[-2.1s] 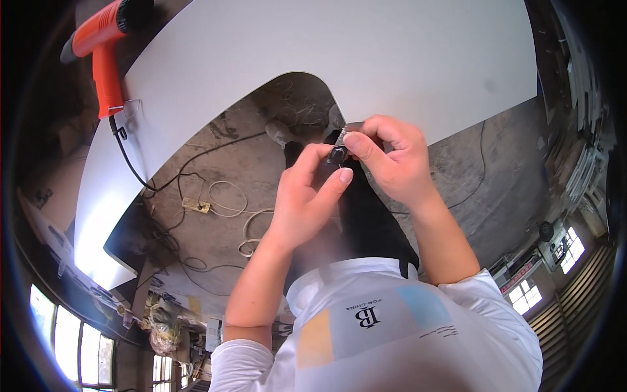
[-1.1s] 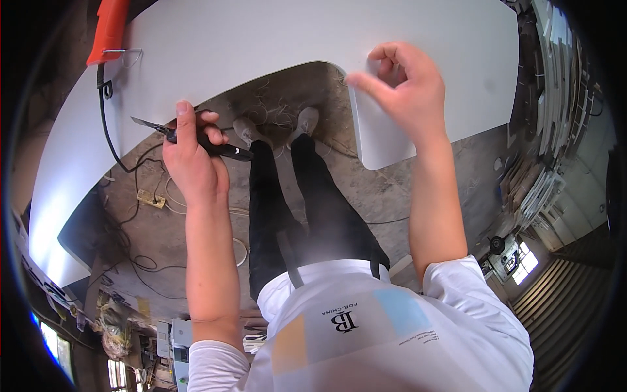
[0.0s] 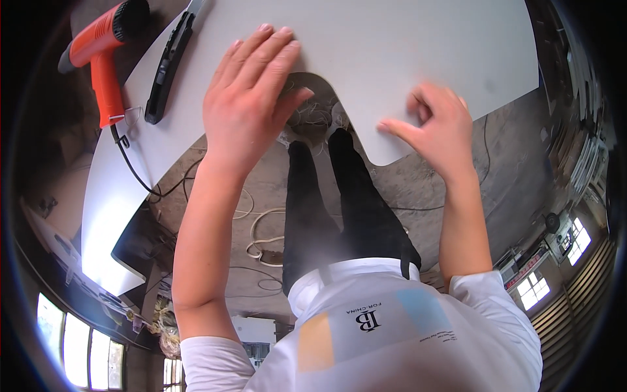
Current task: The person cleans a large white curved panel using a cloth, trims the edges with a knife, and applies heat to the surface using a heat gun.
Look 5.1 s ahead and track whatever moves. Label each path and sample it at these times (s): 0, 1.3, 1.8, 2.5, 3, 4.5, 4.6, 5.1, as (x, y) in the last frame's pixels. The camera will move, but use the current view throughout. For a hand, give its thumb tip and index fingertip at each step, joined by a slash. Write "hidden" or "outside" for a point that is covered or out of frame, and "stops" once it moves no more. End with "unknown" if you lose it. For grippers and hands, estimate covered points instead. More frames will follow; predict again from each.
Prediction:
left hand: (301, 84)/(298, 42) (316, 75)/(332, 42) (265, 69)/(276, 29) (257, 73)/(279, 37) (266, 74)/(281, 36) (327, 72)/(332, 33) (325, 72)/(331, 33) (320, 68)/(329, 38)
right hand: (389, 121)/(423, 116) (481, 89)/(472, 84) (346, 64)/(373, 36) (347, 85)/(361, 53) (343, 78)/(359, 58) (488, 87)/(469, 72) stops

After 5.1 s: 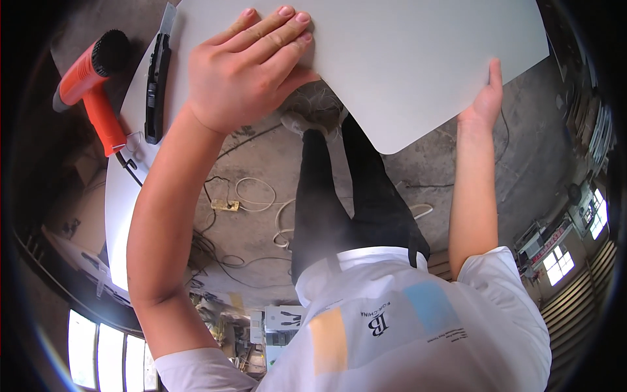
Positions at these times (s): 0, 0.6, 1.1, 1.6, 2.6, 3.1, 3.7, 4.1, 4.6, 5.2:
black utility knife: (158, 78) (158, 78) (158, 78) (158, 78) (158, 78) (170, 65) (288, 228) (259, 310) (244, 319) (188, 305)
left hand: (309, 63)/(310, 32) (306, 61)/(310, 36) (311, 60)/(308, 43) (317, 69)/(306, 42) (249, 162)/(248, 155) (183, 77)/(159, 65) (303, 229)/(283, 221) (272, 292)/(253, 293) (253, 309)/(242, 305) (212, 302)/(209, 301)
right hand: (495, 60)/(476, 44) (498, 59)/(479, 43) (498, 59)/(479, 43) (499, 56)/(480, 38) (330, 23)/outside (334, 28)/outside (348, 213)/(348, 204) (242, 294)/(244, 283) (233, 305)/(234, 299) (181, 287)/(184, 280)

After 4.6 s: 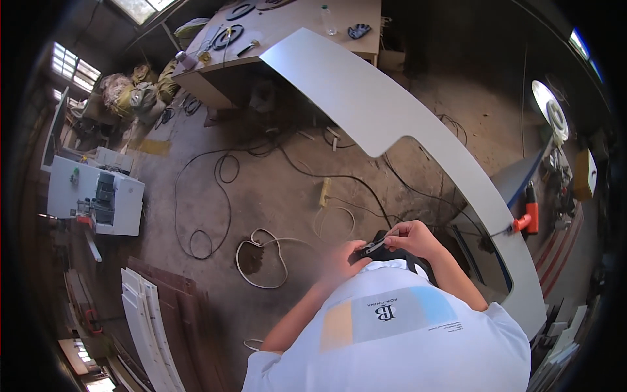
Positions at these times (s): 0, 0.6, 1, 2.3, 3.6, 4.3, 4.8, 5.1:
black utility knife: (368, 250) (289, 129) (262, 90) (263, 41) (263, 41) (263, 41) hidden hidden
blue and black work glove: (359, 31) (359, 31) (359, 31) (375, 29) (391, 29) (436, 187) (459, 295) (478, 300)
clear plastic bottle with green cap: (328, 21) (328, 21) (328, 21) (354, 11) (346, 35) (347, 20) (347, 20) hidden
left hand: (369, 260)/(363, 243) (296, 172)/(290, 165) (264, 104)/(260, 99) (354, 21)/(363, 18) (353, 41)/(347, 37) (415, 189)/(426, 190) (450, 285)/(453, 291) (471, 298)/(470, 301)
right hand: (388, 241)/(388, 241) (351, 151)/(354, 158) (341, 118)/(343, 112) (387, 41)/(388, 43) (410, 55)/(408, 53) (440, 211)/(444, 208) (450, 302)/(467, 313) (465, 306)/(480, 303)

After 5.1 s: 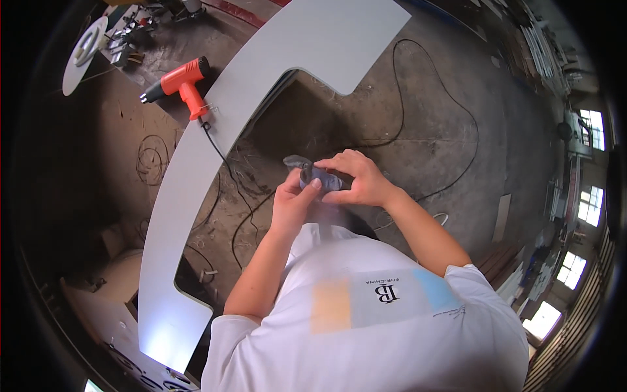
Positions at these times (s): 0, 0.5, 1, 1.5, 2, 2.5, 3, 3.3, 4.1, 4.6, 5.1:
blue and black work glove: (317, 177) (313, 113) (297, 86) (296, 82) (320, 87) (310, 85) (319, 91) (313, 90) (315, 92) (312, 83) (313, 83)
left hand: (317, 182)/(321, 175) (307, 108)/(301, 105) (305, 91)/(299, 84) (306, 87)/(300, 81) (319, 92)/(315, 86) (313, 88)/(307, 84) (319, 91)/(314, 88) (318, 88)/(313, 90) (319, 88)/(314, 90) (315, 90)/(309, 82) (318, 94)/(312, 84)
right hand: (328, 196)/(320, 166) (325, 96)/(318, 86) (271, 19)/(269, 14) (270, 19)/(267, 14) (271, 17)/(267, 11) (271, 16)/(266, 10) (272, 16)/(268, 9) (272, 16)/(268, 9) (272, 16)/(267, 9) (273, 20)/(279, 18) (272, 18)/(271, 13)

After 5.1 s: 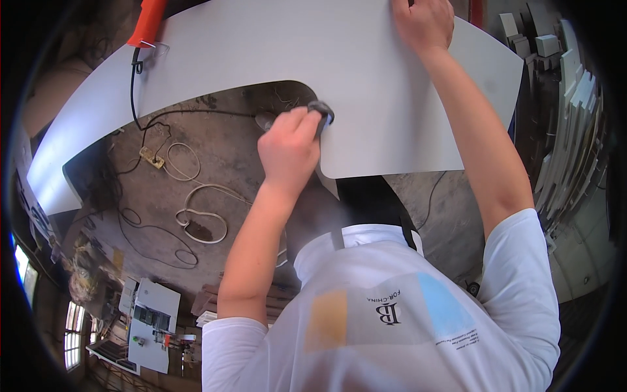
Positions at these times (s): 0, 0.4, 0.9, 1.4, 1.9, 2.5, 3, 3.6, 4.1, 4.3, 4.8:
blue and black work glove: (320, 116) (307, 83) (330, 146) (292, 56) (336, 123) (326, 137) (313, 122) (330, 124) (326, 101) (330, 110) (293, 78)
left hand: (310, 133)/(318, 117) (308, 87)/(302, 83) (316, 154)/(323, 146) (287, 80)/(289, 61) (315, 129)/(321, 123) (323, 146)/(326, 131) (328, 134)/(313, 113) (326, 134)/(329, 114) (326, 120)/(326, 100) (324, 126)/(327, 103) (287, 93)/(289, 75)

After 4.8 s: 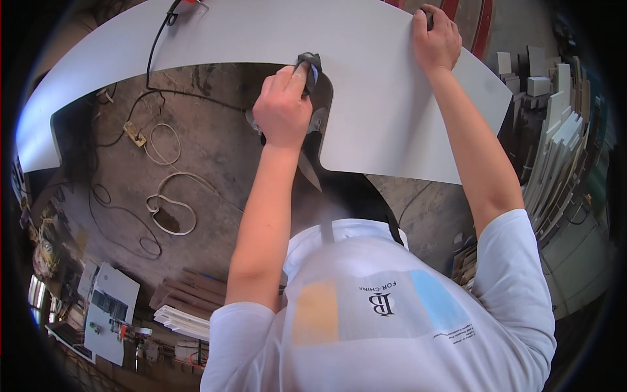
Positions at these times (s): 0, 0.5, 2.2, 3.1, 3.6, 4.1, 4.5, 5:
blue and black work glove: (309, 71) (316, 79) (308, 99) (333, 94) (285, 187) (251, 162) outside outside
left hand: (299, 83)/(306, 67) (309, 89)/(313, 78) (308, 120)/(309, 100) (317, 115)/(333, 93) (290, 199)/(290, 191) (249, 163)/(249, 157) outside (213, 2)/outside
right hand: (425, 14)/(431, 8) (421, 13)/(426, 9) (423, 12)/(428, 9) (421, 12)/(425, 9) (387, 16)/outside (350, 184)/(346, 176) (372, 168)/(375, 164) (345, 204)/(348, 202)

